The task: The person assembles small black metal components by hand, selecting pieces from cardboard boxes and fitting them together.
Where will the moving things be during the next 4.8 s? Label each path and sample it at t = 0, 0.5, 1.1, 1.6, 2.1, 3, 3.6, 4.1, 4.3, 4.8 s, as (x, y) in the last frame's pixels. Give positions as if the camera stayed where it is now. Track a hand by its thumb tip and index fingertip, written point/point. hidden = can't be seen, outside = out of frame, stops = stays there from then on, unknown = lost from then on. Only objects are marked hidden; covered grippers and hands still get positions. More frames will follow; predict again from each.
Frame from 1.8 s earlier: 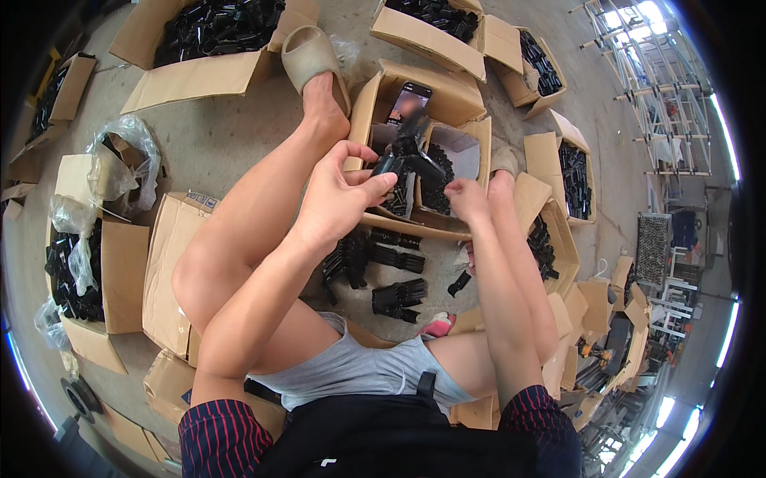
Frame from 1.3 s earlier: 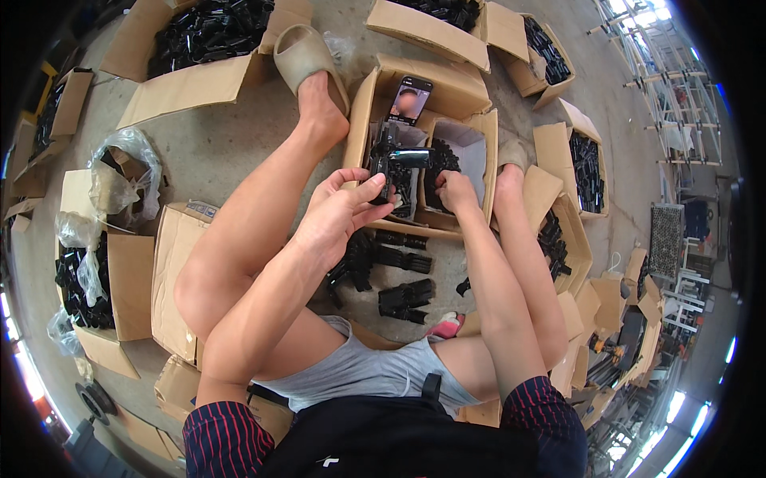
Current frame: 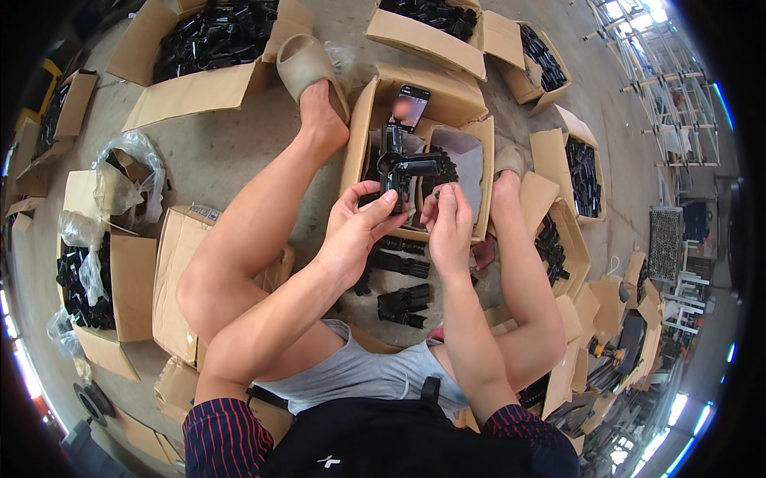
black metal T-shaped pipe connector: (396, 165) (388, 180) (396, 172) (406, 174) stops
left hand: (391, 193)/(382, 188) (385, 197)/(380, 199) (398, 205)/(381, 193) (404, 210)/(384, 193) stops
right hand: (441, 186)/(427, 198) (423, 193)/(420, 186) (427, 198)/(428, 192) (420, 197)/(419, 193) (425, 196)/(421, 198) (420, 201)/(420, 198) stops

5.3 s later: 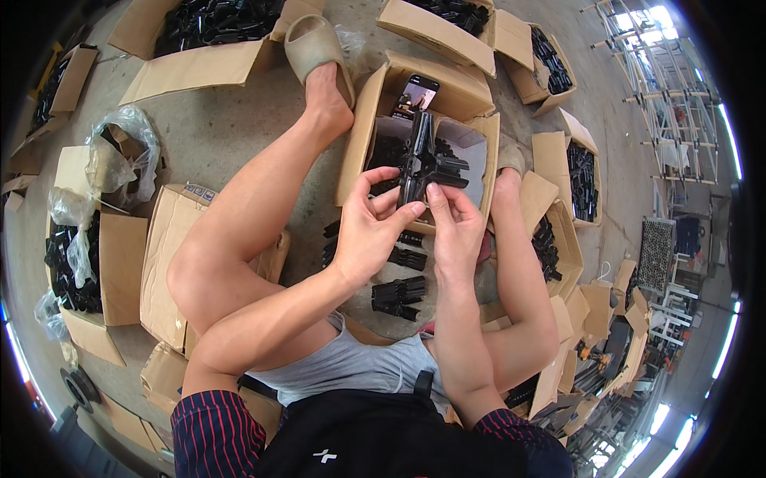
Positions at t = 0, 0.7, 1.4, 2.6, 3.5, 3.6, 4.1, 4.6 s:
black metal T-shaped pipe connector: (420, 165) (414, 152) (421, 165) (412, 165) (419, 183) (413, 180) (404, 182) (401, 176)
left hand: (417, 204)/(400, 174) (410, 187)/(405, 162) (417, 197)/(427, 186) (413, 198)/(414, 180) (417, 216)/(408, 193) (411, 216)/(402, 192) (405, 216)/(408, 198) (403, 212)/(403, 193)
right hand: (431, 188)/(427, 187) (434, 172)/(426, 176) (446, 171)/(453, 151) (426, 184)/(422, 185) (430, 201)/(425, 200) (426, 204)/(421, 198) (418, 202)/(413, 194) (414, 197)/(406, 189)

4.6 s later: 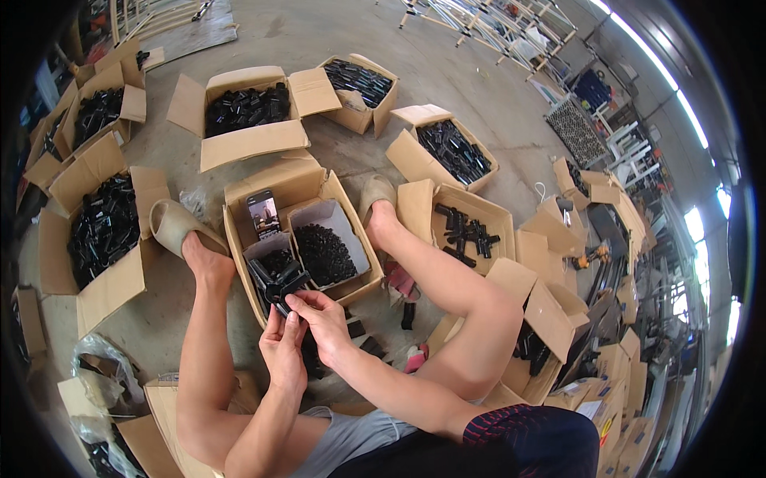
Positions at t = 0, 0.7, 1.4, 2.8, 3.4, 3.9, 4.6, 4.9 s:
black metal T-shaped pipe connector: (276, 289) (278, 292) (291, 296) (436, 226) hidden hidden hidden hidden
left hand: (293, 314)/(288, 299) (294, 317)/(287, 303) (299, 324)/(293, 306) (346, 340)/(340, 324) (334, 340)/(334, 334) (336, 356)/(331, 352) (285, 377)/(271, 367) (289, 379)/(277, 365)
right hand: (294, 298)/(289, 294) (292, 302)/(291, 300) (301, 308)/(298, 312) (440, 215)/(445, 213) (511, 218)/(507, 216) (572, 322)/(559, 325) (370, 337)/(362, 354) (348, 351)/(345, 364)

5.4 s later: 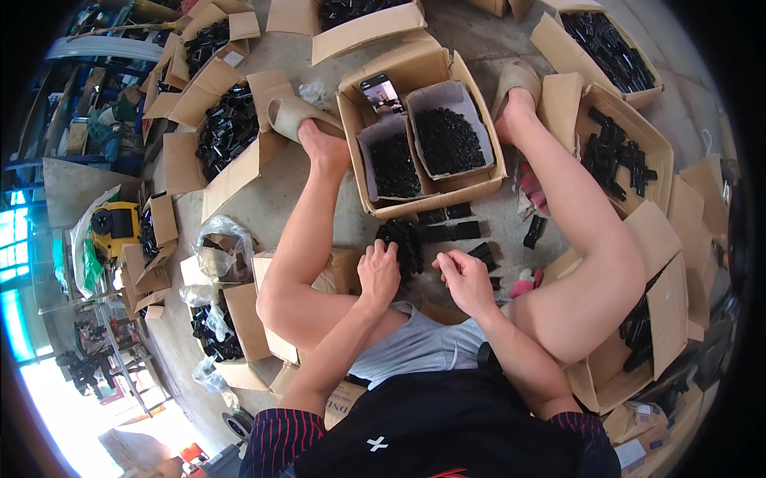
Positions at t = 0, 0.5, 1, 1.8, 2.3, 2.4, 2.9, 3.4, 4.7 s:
black metal T-shaped pipe connector: hidden (434, 233) (429, 195) (437, 206) (431, 208) (429, 209) (428, 204) (214, 177) (251, 167)
left hand: (394, 263)/(392, 251) (434, 253)/(417, 243) (421, 215)/(432, 198) (423, 212)/(443, 206) (429, 222)/(445, 218) (429, 222)/(443, 218) (427, 223)/(438, 216) (216, 189)/(228, 168) (255, 171)/(265, 158)
right hand: (442, 256)/(438, 266) (434, 242)/(446, 222) (445, 196)/(454, 187) (446, 191)/(449, 191) (446, 196)/(447, 193) (444, 198)/(444, 194) (456, 184)/(447, 166) (404, 159)/(403, 157) (396, 150)/(398, 147)

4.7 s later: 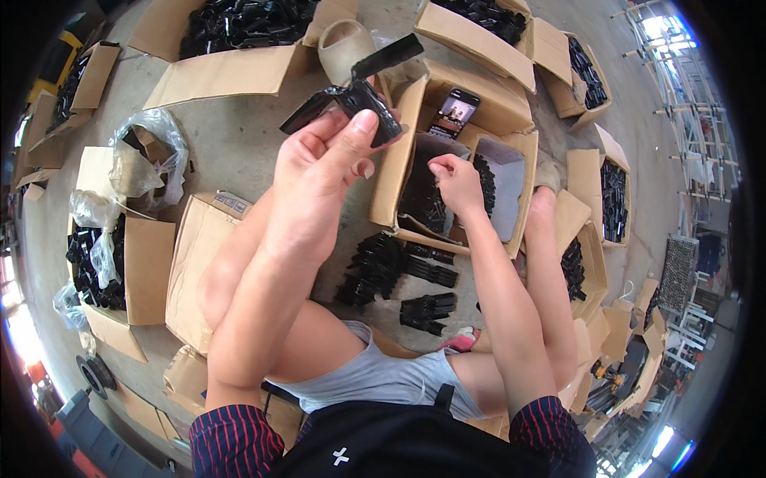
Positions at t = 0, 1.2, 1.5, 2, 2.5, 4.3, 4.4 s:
black metal T-shaped pipe connector: (356, 96) (480, 228) (480, 238) (479, 242) (474, 239) (430, 182) (429, 182)
left hand: (369, 112)/(378, 100) (479, 249)/(483, 246) (477, 259)/(480, 258) (479, 269)/(487, 257) (474, 263)/(478, 253) (424, 180)/(425, 171) (424, 181)/(425, 171)
right hand: (431, 167)/(431, 164) (513, 245)/(518, 233) (506, 254)/(510, 246) (495, 259)/(502, 256) (486, 261)/(490, 248) (477, 166)/(474, 160) (477, 167)/(474, 161)

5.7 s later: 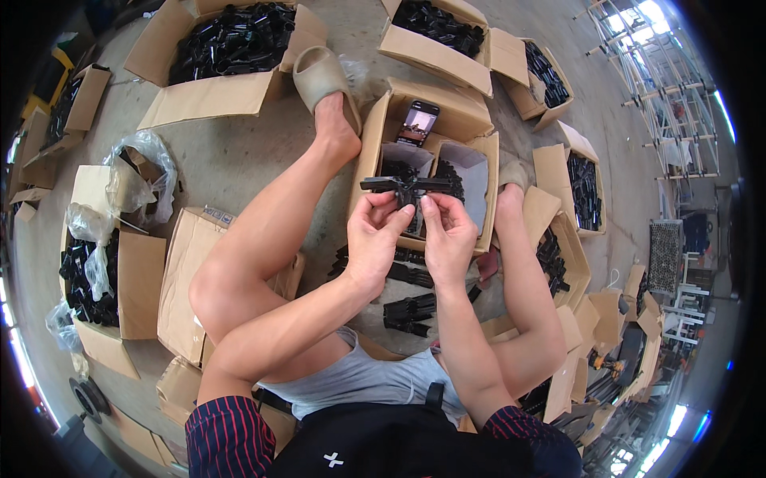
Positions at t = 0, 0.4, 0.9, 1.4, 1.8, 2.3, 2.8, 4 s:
black metal T-shaped pipe connector: (407, 191) (408, 192) (408, 195) (404, 198) (409, 197) (407, 197) (407, 197) (431, 198)
left hand: (412, 209)/(397, 199) (411, 210)/(397, 199) (413, 213)/(400, 202) (412, 217)/(401, 205) (413, 215)/(401, 205) (413, 216)/(400, 206) (412, 215)/(400, 206) (421, 186)/(432, 182)
right hand: (427, 199)/(426, 197) (427, 197)/(420, 202) (421, 204)/(423, 205) (426, 205)/(421, 208) (429, 203)/(423, 201) (425, 203)/(421, 200) (426, 204)/(422, 198) (456, 217)/(462, 202)

